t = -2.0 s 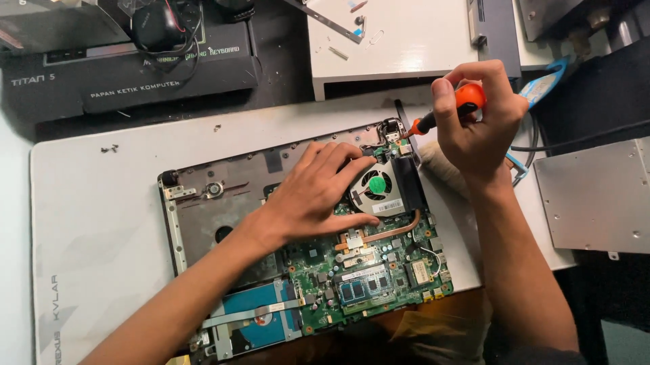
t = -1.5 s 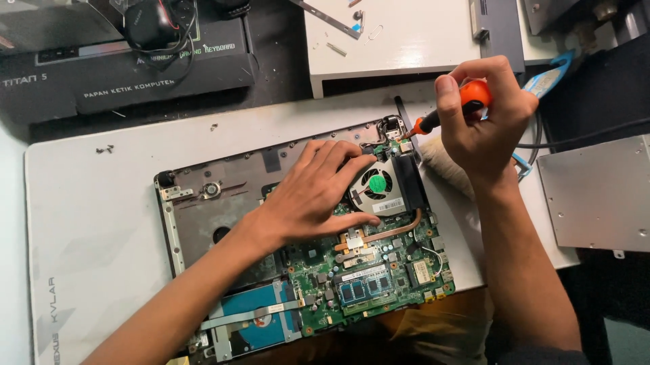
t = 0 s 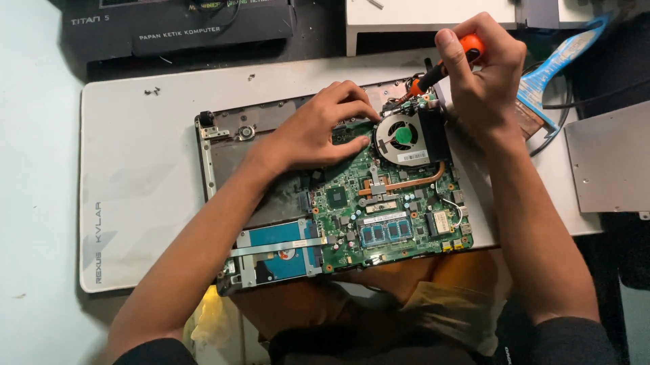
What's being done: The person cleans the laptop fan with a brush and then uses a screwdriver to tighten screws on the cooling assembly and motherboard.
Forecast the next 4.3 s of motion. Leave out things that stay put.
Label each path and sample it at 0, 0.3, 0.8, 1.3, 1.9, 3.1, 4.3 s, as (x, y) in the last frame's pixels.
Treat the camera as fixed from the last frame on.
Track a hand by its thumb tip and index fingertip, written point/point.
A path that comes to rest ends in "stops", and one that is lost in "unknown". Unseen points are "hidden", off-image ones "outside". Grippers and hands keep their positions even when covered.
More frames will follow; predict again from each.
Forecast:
orange and black screwdriver: (439, 71) (449, 61) (445, 70) (464, 68) (468, 81) (472, 74) (448, 88)
left hand: (369, 144)/(377, 121) (367, 142)/(371, 126) (368, 144)/(371, 125) (378, 146)/(378, 108) (361, 120)/(371, 112) (372, 149)/(372, 119) (390, 170)/(383, 118)
right hand: (443, 35)/(450, 51) (461, 24)/(458, 42) (452, 34)/(454, 51) (481, 30)/(478, 50) (492, 53)/(488, 64) (502, 38)/(491, 51) (462, 46)/(471, 74)

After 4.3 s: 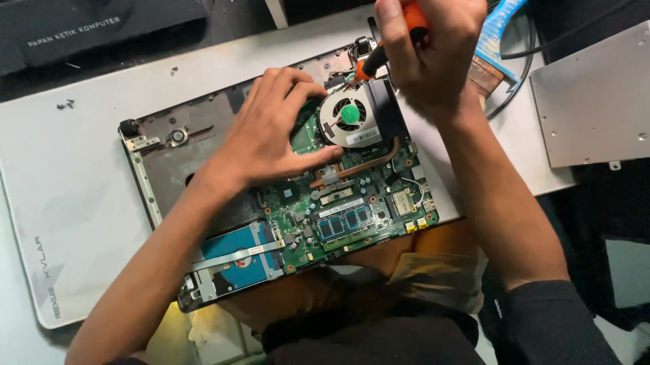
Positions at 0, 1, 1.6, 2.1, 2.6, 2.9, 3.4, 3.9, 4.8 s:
orange and black screwdriver: (384, 51) (402, 41) (431, 19) (396, 64) (364, 104) (341, 118) (337, 127) (312, 148) hidden
left hand: (340, 153)/(324, 95) (354, 158)/(325, 93) (380, 158)/(404, 103) (374, 152)/(403, 116) (310, 159)/(335, 120) (311, 158)/(330, 116) (310, 155)/(327, 119) (311, 166)/(323, 147) (308, 163)/(315, 149)
right hand: outside/(408, 30) outside/(419, 9) outside/(441, 0) unknown

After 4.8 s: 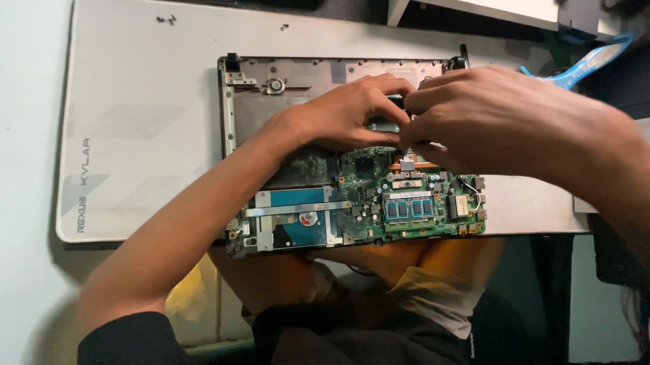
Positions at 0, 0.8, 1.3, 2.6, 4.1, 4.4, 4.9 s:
orange and black screwdriver: hidden (425, 132) (428, 117) hidden hidden hidden (442, 113)
left hand: (401, 149)/(411, 138) (399, 151)/(412, 144) (398, 150)/(410, 139) (371, 111)/(398, 128) (384, 119)/(406, 126) (397, 125)/(421, 113) (414, 143)/(423, 128)
right hand: (414, 148)/(408, 144) (419, 112)/(441, 126) (409, 123)/(424, 129) (412, 127)/(462, 128) (410, 124)/(458, 124) (410, 137)/(444, 122) (408, 95)/(458, 106)

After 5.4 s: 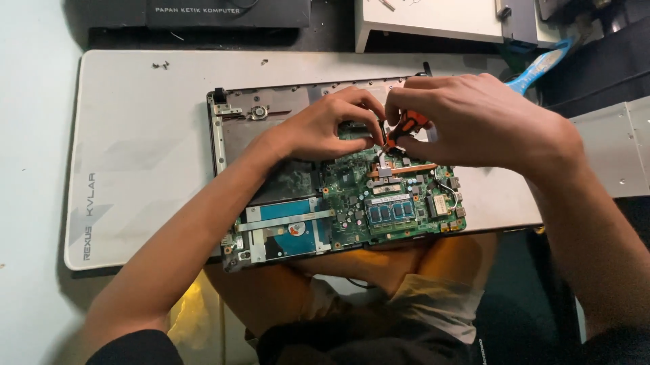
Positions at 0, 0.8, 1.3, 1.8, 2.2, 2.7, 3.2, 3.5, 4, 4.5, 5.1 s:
left hand: (371, 147)/(377, 143) (367, 158)/(379, 150) stops
right hand: (397, 144)/(408, 125) (387, 147)/(380, 115) (380, 141)/(386, 118) (383, 137)/(396, 126) (385, 139)/(392, 114) (385, 133)/(390, 108) (393, 138)/(397, 117) (384, 141)/(389, 110) (397, 131)/(396, 120) (390, 128)/(410, 115) (379, 144)/(376, 108)

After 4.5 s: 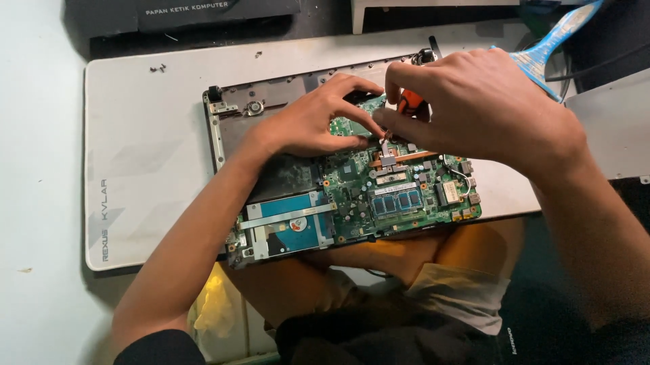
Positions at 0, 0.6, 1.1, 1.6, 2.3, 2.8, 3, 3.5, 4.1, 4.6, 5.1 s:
orange and black screwdriver: (405, 107) (392, 113) (397, 106) (399, 105) (398, 108) (403, 114) (406, 106) (399, 109) (400, 106) (398, 136) (395, 137)
right hand: (385, 114)/(407, 98) (371, 133)/(367, 93) (379, 116)/(386, 101) (376, 126)/(391, 87) (388, 132)/(387, 92) (396, 126)/(383, 97) (372, 122)/(390, 85) (388, 125)/(386, 99) (384, 128)/(389, 100) (380, 149)/(392, 135) (376, 153)/(385, 135)

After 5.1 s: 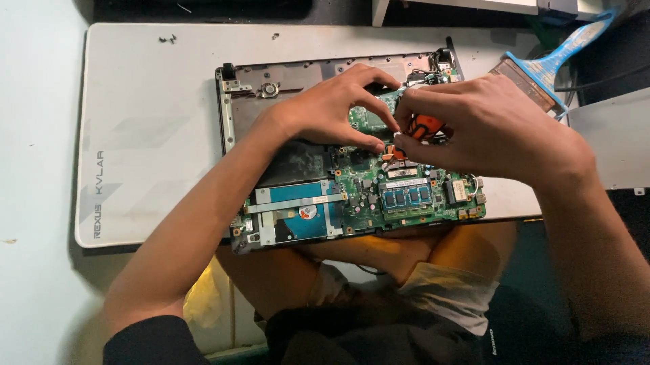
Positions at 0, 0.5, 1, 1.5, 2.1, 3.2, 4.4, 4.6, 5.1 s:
orange and black screwdriver: (418, 130) (391, 156) (407, 166) (403, 155) (398, 141) (411, 140) stops
right hand: (398, 145)/(409, 127) (383, 163)/(382, 144) (392, 173)/(401, 153) (385, 159)/(436, 155) (367, 147)/(380, 120) (383, 160)/(370, 100) (382, 166)/(389, 116) (393, 153)/(375, 105) (390, 151)/(387, 114)

